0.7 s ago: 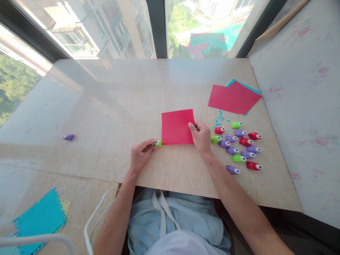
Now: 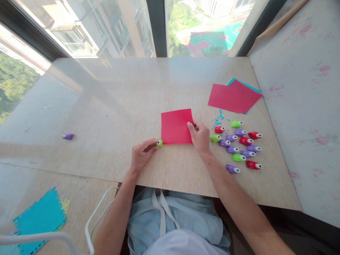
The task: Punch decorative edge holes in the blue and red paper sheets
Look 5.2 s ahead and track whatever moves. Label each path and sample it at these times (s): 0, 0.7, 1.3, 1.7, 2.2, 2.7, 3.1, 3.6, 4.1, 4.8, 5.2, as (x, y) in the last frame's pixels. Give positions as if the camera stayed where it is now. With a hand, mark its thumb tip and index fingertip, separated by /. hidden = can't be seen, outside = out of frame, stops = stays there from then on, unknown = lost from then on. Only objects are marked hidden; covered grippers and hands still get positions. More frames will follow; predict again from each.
left hand: (158, 147)/(158, 141) (160, 147)/(159, 140) (156, 148)/(158, 140) (156, 148)/(158, 141) (156, 146)/(156, 140) (161, 139)/(151, 149) (164, 141)/(153, 148) (166, 142)/(153, 147) (166, 142)/(156, 147) (162, 147)/(161, 139) (158, 145)/(158, 141)

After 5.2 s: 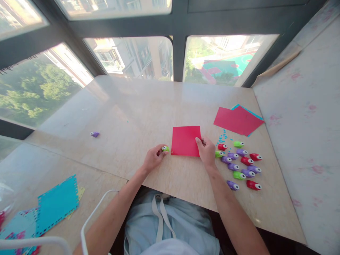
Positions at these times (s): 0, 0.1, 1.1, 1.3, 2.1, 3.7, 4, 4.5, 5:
green craft punch: (166, 149) (165, 149) (163, 147) (163, 146) (166, 149) hidden hidden hidden (214, 141)

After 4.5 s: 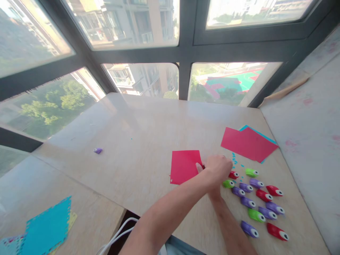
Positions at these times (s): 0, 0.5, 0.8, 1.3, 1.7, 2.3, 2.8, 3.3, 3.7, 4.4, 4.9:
red paper sheet: hidden (186, 165) (187, 168) (186, 173) (180, 184) (173, 161) (177, 181) (175, 181) (181, 187) (181, 184) (181, 184)
left hand: (216, 160)/(223, 158) (198, 185)/(202, 175) (157, 187)/(161, 182) (167, 175)/(161, 163) (165, 175)/(166, 171) (157, 170)/(159, 170) (159, 178)/(164, 171) (165, 180)/(167, 178) (170, 184)/(169, 177) (230, 192)/(225, 170) (254, 186)/(243, 166)

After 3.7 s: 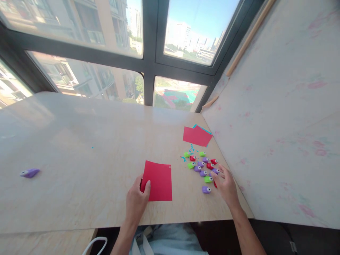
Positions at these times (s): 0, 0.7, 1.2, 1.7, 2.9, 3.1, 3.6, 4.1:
handful of green, red and purple punches: (194, 164) (194, 164) (197, 164) (200, 164) (202, 166) (202, 169) (199, 171) (198, 170)
left hand: (148, 181)/(146, 176) (193, 170)/(188, 155) (205, 162)/(198, 151) (210, 164)/(204, 151) (208, 163)/(206, 162) (213, 174)/(208, 162) (206, 178)/(210, 165) (204, 172)/(203, 164)
right hand: (212, 173)/(216, 165) (214, 172)/(218, 167) (210, 166)/(214, 159) (213, 162)/(214, 156) (207, 169)/(212, 161) (208, 170)/(212, 161) (209, 172)/(210, 164) (208, 172)/(208, 169)

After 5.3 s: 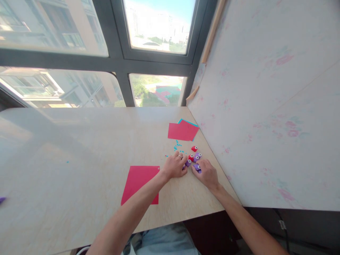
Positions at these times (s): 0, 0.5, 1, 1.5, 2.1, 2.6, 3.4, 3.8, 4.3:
handful of green, red and purple punches: (182, 165) (181, 165) (177, 166) (178, 166) (177, 168) (178, 166) (178, 164) (167, 150) (88, 164)
left hand: (186, 167)/(185, 160) (185, 168)/(184, 157) (181, 168)/(180, 163) (181, 169)/(180, 166) (180, 168)/(178, 165) (180, 167)/(177, 165) (180, 163)/(176, 163) (170, 149)/(166, 151) (90, 162)/(88, 164)

